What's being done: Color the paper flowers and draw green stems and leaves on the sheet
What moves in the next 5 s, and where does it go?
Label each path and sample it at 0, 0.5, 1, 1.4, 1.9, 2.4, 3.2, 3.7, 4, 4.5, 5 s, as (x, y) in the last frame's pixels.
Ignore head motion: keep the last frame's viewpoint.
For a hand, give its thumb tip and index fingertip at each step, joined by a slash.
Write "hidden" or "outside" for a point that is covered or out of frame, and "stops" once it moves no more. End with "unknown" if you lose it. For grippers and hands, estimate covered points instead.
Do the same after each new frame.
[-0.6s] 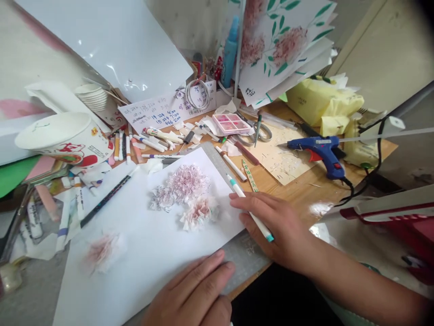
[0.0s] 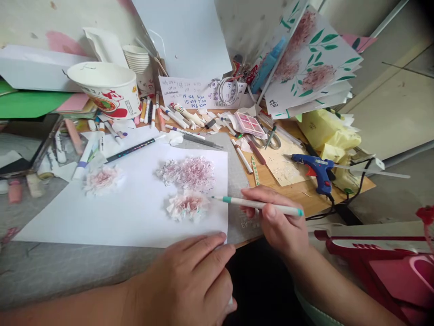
white and teal marker: (261, 206) (243, 201) (245, 199) (244, 198) (248, 195) (246, 198) (247, 196) (245, 198) (245, 197) (249, 196) (250, 196)
left hand: (231, 294)/(227, 280) (226, 274)/(222, 270) (234, 286)/(219, 274) (231, 279)/(217, 271) (235, 285)/(217, 272) (238, 297)/(217, 277) (227, 274)/(218, 273) (235, 289)/(217, 270) (233, 285)/(217, 269) (219, 267)/(222, 273) (225, 273)/(222, 273)
right hand: (259, 210)/(245, 200) (236, 199)/(238, 202) (238, 199)/(238, 199) (238, 196)/(239, 198) (243, 193)/(243, 196) (242, 194)/(242, 197) (242, 191)/(243, 197) (239, 195)/(240, 199) (240, 193)/(241, 198) (245, 191)/(246, 196) (245, 193)/(246, 198)

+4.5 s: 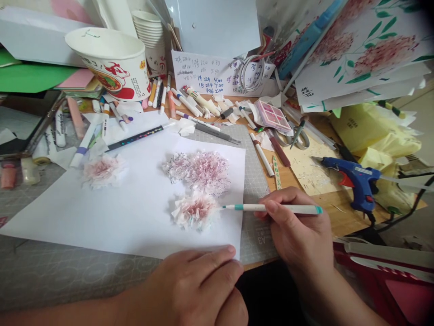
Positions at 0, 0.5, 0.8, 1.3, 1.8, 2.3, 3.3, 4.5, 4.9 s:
white sheet with paper flowers: (149, 194) (150, 194) (149, 193) (149, 194) (150, 194) (150, 193) (151, 194) (157, 193) (160, 192)
left hand: (231, 298)/(233, 300) (237, 306)/(232, 300) outside/(226, 305) (236, 303)/(234, 301) (247, 322)/(234, 305) outside/(227, 300) (239, 305)/(231, 298) (247, 315)/(231, 297) (245, 318)/(228, 294)
right hand: (268, 201)/(269, 208) (269, 205)/(270, 211) (267, 208)/(268, 213) (263, 205)/(264, 210) (263, 207)/(265, 210) (262, 205)/(263, 209) (268, 206)/(268, 213) (261, 209)/(266, 219) (260, 208)/(264, 219)

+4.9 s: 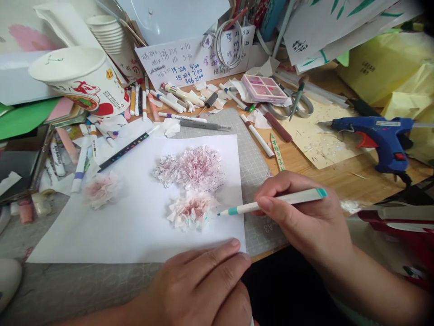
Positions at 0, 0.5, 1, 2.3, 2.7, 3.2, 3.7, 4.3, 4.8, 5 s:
white and teal marker: (273, 203) (272, 202) (272, 203) (275, 199) (274, 204) (270, 207) (269, 213) (271, 211) (278, 199) (273, 198)
left hand: (251, 315)/(238, 288) (257, 318)/(233, 288) (246, 307)/(239, 293) (261, 322)/(237, 292) (260, 323)/(234, 286) (251, 321)/(236, 292) (254, 320)/(239, 291) (248, 318)/(236, 293) outside/(237, 294) outside/(234, 293)
right hand: (253, 198)/(261, 209) (254, 199)/(262, 209) (256, 199)/(263, 211) (256, 194)/(265, 208) (253, 200)/(260, 212) (252, 205)/(259, 214) (250, 212)/(259, 221) (252, 206)/(262, 218) (259, 194)/(269, 208) (254, 194)/(261, 207)

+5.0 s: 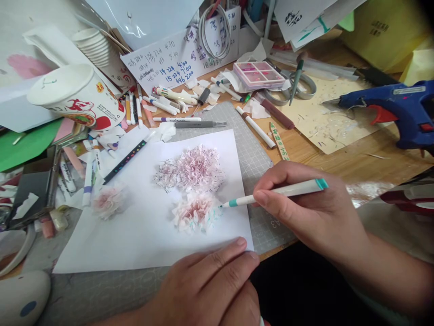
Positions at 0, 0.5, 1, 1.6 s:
left hand: outside/(244, 292) outside/(244, 294) (256, 323)/(247, 292) (255, 317)/(247, 291)

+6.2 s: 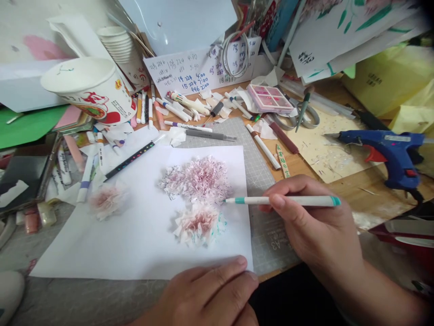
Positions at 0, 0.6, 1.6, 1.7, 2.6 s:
white and teal marker: (283, 200) (262, 172) outside outside (268, 284)
white sheet with paper flowers: (155, 213) (160, 218) (284, 305) (301, 295) (178, 192)
left hand: (253, 324)/(241, 296) outside/(147, 314) outside/(197, 315) outside/(200, 301) (109, 135)/(112, 132)
right hand: (268, 195)/(270, 202) (258, 179)/(243, 172) outside/(432, 222) unknown

